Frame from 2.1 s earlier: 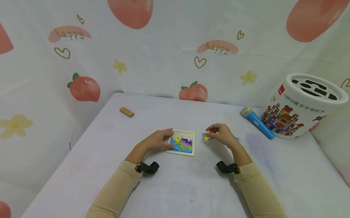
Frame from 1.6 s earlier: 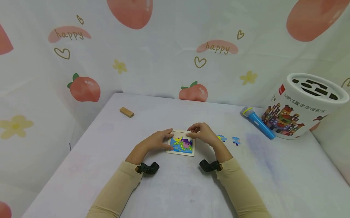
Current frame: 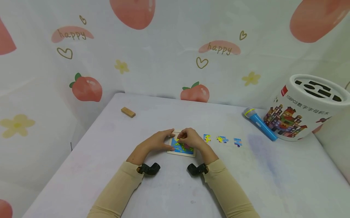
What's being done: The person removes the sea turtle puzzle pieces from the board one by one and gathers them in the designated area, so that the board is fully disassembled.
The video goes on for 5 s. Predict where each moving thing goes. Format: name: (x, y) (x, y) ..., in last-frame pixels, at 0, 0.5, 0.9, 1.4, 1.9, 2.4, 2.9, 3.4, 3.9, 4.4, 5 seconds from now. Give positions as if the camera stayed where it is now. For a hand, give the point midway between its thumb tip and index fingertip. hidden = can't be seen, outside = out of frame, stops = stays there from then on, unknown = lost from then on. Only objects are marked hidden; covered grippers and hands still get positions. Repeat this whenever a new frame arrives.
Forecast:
blue and yellow puzzle piece: (176, 141) (176, 142) (176, 141) (175, 141) (182, 142) (192, 142) (202, 144) (207, 148) stops
right hand: (176, 141) (176, 140) (176, 140) (176, 140) (182, 140) (193, 141) (203, 142) (209, 147) (209, 149) (209, 148) (209, 152)

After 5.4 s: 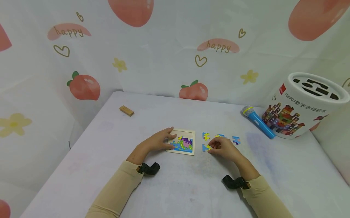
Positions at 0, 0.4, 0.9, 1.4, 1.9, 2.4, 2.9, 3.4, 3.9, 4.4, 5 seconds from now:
green, yellow and purple puzzle piece: (182, 142) (182, 142) (182, 142) (182, 142) (182, 142) (182, 141) (182, 141) (182, 140) (183, 140) (192, 143) (203, 144)
right hand: (208, 150) (208, 150) (205, 147) (190, 141) (180, 140) (180, 140) (181, 138) (181, 137) (183, 136) (193, 138) (203, 140)

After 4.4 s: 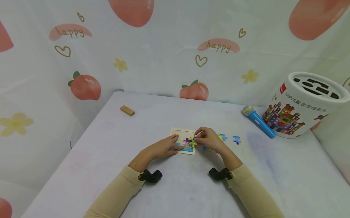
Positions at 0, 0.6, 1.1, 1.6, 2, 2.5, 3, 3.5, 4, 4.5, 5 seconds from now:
green, yellow and purple puzzle piece: (192, 142) (204, 143) (211, 144) (218, 146) (221, 148) stops
right hand: (193, 138) (204, 140) (211, 140) (219, 141) (223, 143) (223, 144) (222, 145) (223, 146) (224, 148) (223, 151) (224, 151)

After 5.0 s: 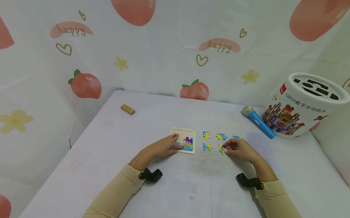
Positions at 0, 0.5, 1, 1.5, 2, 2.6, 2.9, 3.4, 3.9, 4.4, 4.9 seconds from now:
purple and pink puzzle piece: (189, 140) (189, 140) (189, 140) (189, 140) (188, 140) (188, 140) (188, 140) (189, 139) (196, 140) (209, 142) (219, 143)
right hand: (224, 150) (218, 146) (202, 139) (189, 138) (188, 140) (188, 139) (188, 139) (189, 137) (196, 137) (210, 140) (220, 141)

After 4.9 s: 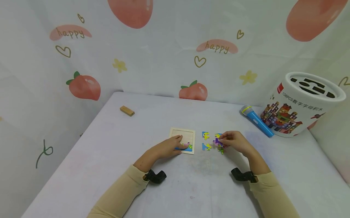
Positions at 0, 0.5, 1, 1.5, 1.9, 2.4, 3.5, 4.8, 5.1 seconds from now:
purple and pink puzzle piece: (218, 143) (228, 145) (237, 148) stops
right hand: (219, 141) (229, 143) (238, 146) (239, 148) (238, 149) (239, 151) (239, 151) (216, 142) (208, 139)

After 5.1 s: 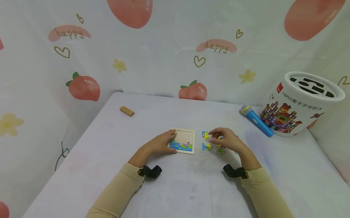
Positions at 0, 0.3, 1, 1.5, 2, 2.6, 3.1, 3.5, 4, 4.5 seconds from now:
blue corner puzzle piece: (173, 145) (173, 145) (173, 145) (173, 145) (173, 145) (173, 144) (182, 145) (188, 146) (197, 149) (204, 156)
right hand: (208, 139) (201, 139) (179, 142) (172, 145) (173, 145) (173, 141) (181, 141) (188, 143) (197, 146) (205, 152)

